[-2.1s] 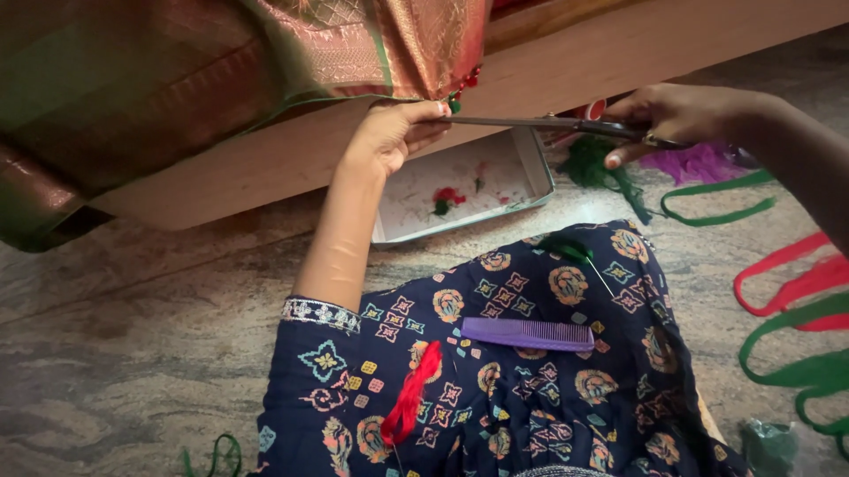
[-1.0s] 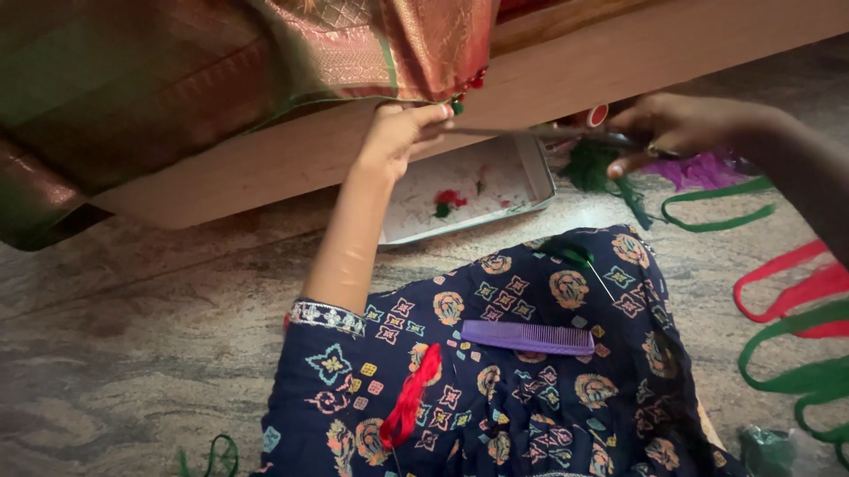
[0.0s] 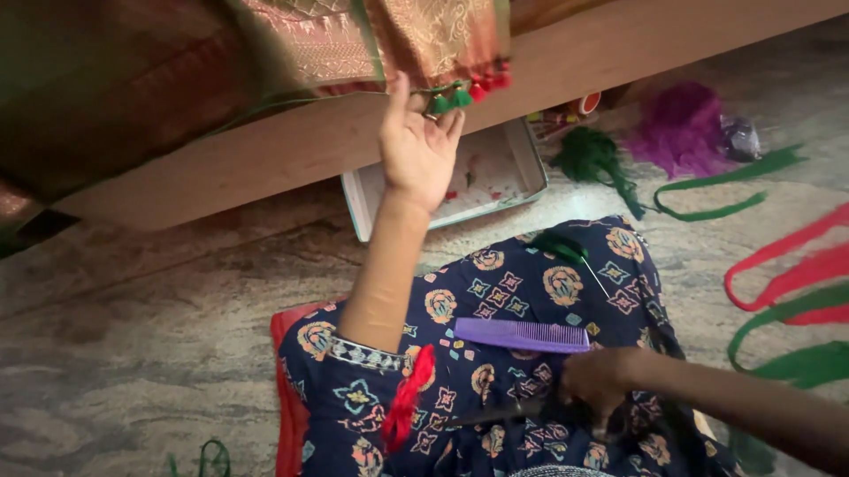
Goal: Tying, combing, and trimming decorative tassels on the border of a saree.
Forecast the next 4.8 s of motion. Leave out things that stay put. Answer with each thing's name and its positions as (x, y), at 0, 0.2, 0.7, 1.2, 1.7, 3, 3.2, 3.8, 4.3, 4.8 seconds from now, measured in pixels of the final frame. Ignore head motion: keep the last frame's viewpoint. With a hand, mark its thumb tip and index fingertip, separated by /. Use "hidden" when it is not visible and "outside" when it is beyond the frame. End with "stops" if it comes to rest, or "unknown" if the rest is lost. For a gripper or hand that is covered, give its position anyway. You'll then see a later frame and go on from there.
black-handled metal scissors: (533, 408) (542, 406) (542, 406) (542, 406) (542, 406) (542, 399) (551, 398) (574, 256) (592, 121) (586, 109)
green and copper silk saree with tassels: (332, 50) (333, 53) (344, 56) (345, 54) (349, 46) (349, 47) (347, 45) (348, 45) (346, 46) (341, 49)
left hand: (404, 79)/(430, 86) (391, 76)/(436, 82) (444, 104)/(452, 112) (423, 77)/(450, 73) (448, 99)/(453, 95) (454, 79)/(448, 71) (450, 81)/(447, 77) (448, 91)/(450, 93) (443, 101)/(445, 97) (438, 103)/(439, 100)
right hand: (599, 441)/(579, 407) (545, 344)/(546, 336) (482, 89)/(477, 91) (474, 121)/(485, 117) (503, 56)/(495, 47) (600, 412)/(591, 399) (601, 416)/(588, 395) (610, 289)/(627, 272) (630, 157)/(631, 147) (630, 142)/(630, 127)

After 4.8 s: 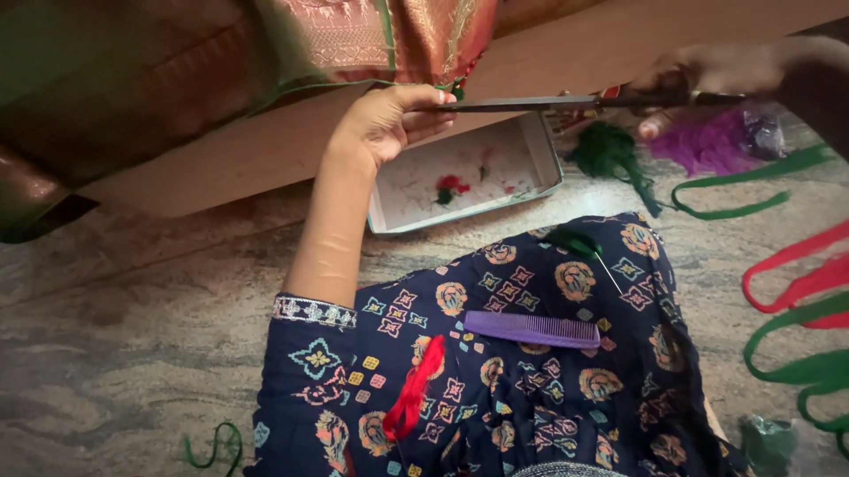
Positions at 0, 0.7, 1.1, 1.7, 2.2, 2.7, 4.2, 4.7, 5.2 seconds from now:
black-handled metal scissors: (586, 102) (597, 122) (587, 113) (593, 118) (577, 115) (580, 121) (554, 303) (535, 417) (548, 426)
green and copper silk saree with tassels: (345, 41) (348, 41) (348, 44) (347, 44) (342, 42) (343, 45) (347, 55) (354, 61) (349, 56)
left hand: (439, 95)/(442, 93) (444, 97)/(446, 95) (445, 102)/(447, 99) (446, 98)/(446, 96) (446, 96)/(447, 94) (444, 96)/(446, 94) (436, 89)/(439, 93) (452, 107)/(460, 109) (391, 91)/(455, 86)
right hand: (635, 138)/(637, 122) (653, 161)/(644, 137) (636, 155)/(652, 141) (632, 163)/(634, 139) (632, 153)/(647, 137) (626, 166)/(647, 150) (587, 334)/(606, 308) (597, 451)/(602, 408) (617, 449)/(606, 417)

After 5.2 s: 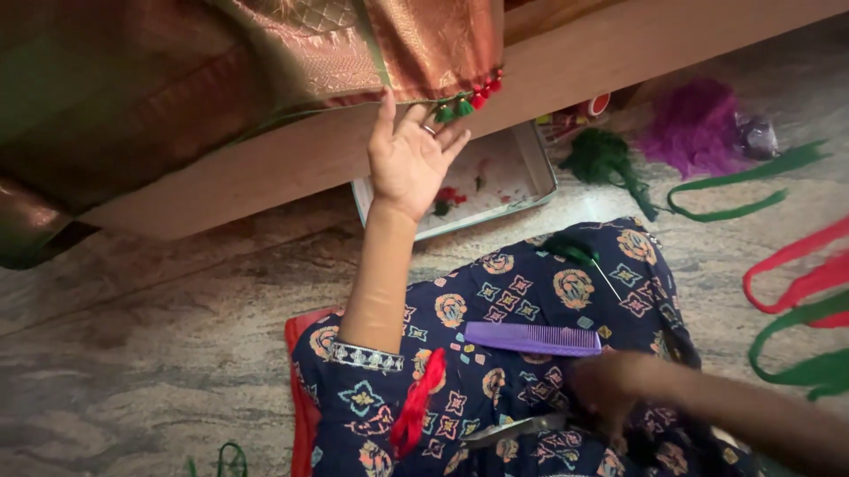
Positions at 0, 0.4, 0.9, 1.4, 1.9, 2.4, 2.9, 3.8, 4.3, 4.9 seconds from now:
black-handled metal scissors: (549, 423) (555, 421) (555, 421) (555, 421) (555, 421) (555, 421) (555, 421) (553, 411) (572, 138) (546, 122)
green and copper silk saree with tassels: (338, 62) (341, 57) (335, 62) (340, 60) (336, 59) (335, 60) (351, 48) (328, 44) (314, 47) (320, 52)
left hand: (381, 96)/(444, 89) (401, 98)/(443, 97) (441, 120)/(450, 121) (443, 124)/(457, 120) (435, 125)/(438, 103) (454, 113)/(466, 107) (462, 117)/(477, 108) (446, 71)/(460, 60) (432, 70)/(438, 62) (433, 77)/(437, 61)
right hand: (618, 442)/(606, 411) (486, 190)/(481, 186) (484, 135)/(479, 127) (437, 105)/(430, 119) (458, 122)/(446, 136) (472, 128)/(464, 132) (481, 172)/(476, 191) (614, 432)/(600, 407) (589, 219)/(614, 216) (567, 208)/(604, 196)

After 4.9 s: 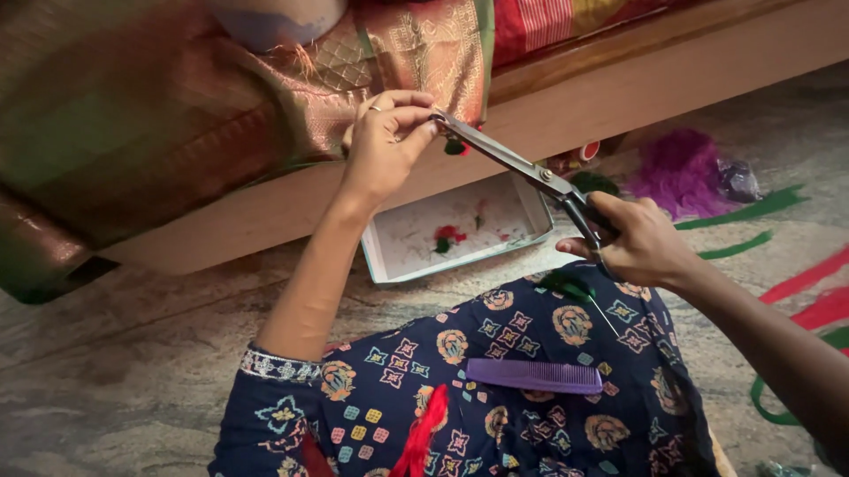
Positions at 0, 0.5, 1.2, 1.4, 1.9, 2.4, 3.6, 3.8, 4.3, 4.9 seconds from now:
black-handled metal scissors: (541, 175) (545, 175) (550, 175) (544, 172) (552, 172) (542, 169) (551, 158) stops
left hand: (436, 130)/(440, 115) (436, 130)/(439, 120) (437, 132)/(440, 121) (433, 132)/(438, 121) (434, 132)/(439, 122) (429, 136)/(439, 128) stops
right hand: (566, 252)/(602, 240) (564, 246)/(605, 239) (572, 253)/(610, 237) (569, 248)/(603, 231) (573, 238)/(592, 220) (565, 238)/(595, 220) (590, 221)/(611, 208) (591, 221)/(611, 210) (585, 221)/(604, 203) (581, 226)/(601, 207)

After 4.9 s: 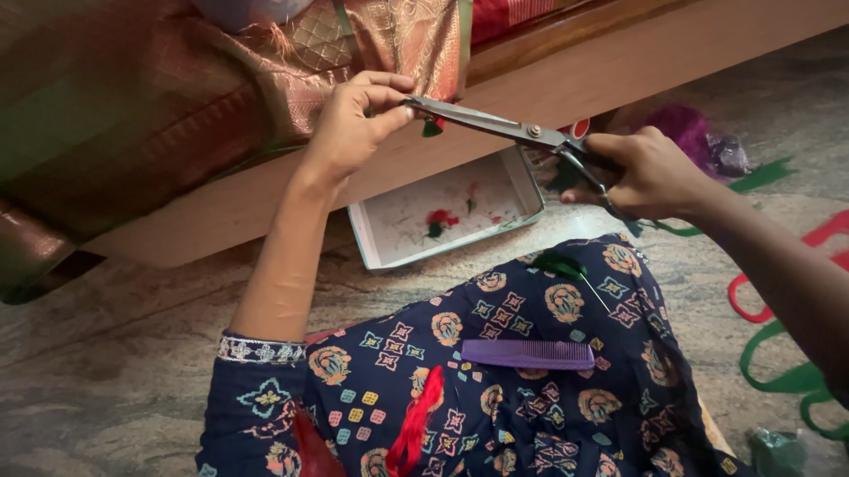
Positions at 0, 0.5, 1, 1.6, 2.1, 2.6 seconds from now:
black-handled metal scissors: (531, 133) (529, 128) (529, 130) (535, 382) (542, 427) (531, 436)
green and copper silk saree with tassels: (309, 94) (309, 94) (308, 93) (324, 102) (332, 100) (324, 100)
left hand: (410, 115)/(419, 111) (413, 116)/(421, 110) (413, 117)/(419, 112) (397, 142)/(405, 124) (427, 137)/(431, 137) (353, 114)/(422, 106)
right hand: (566, 201)/(586, 182) (570, 189)/(587, 175) (570, 196)/(591, 181) (586, 418)/(595, 384) (606, 444)/(574, 420) (476, 249)/(471, 232)

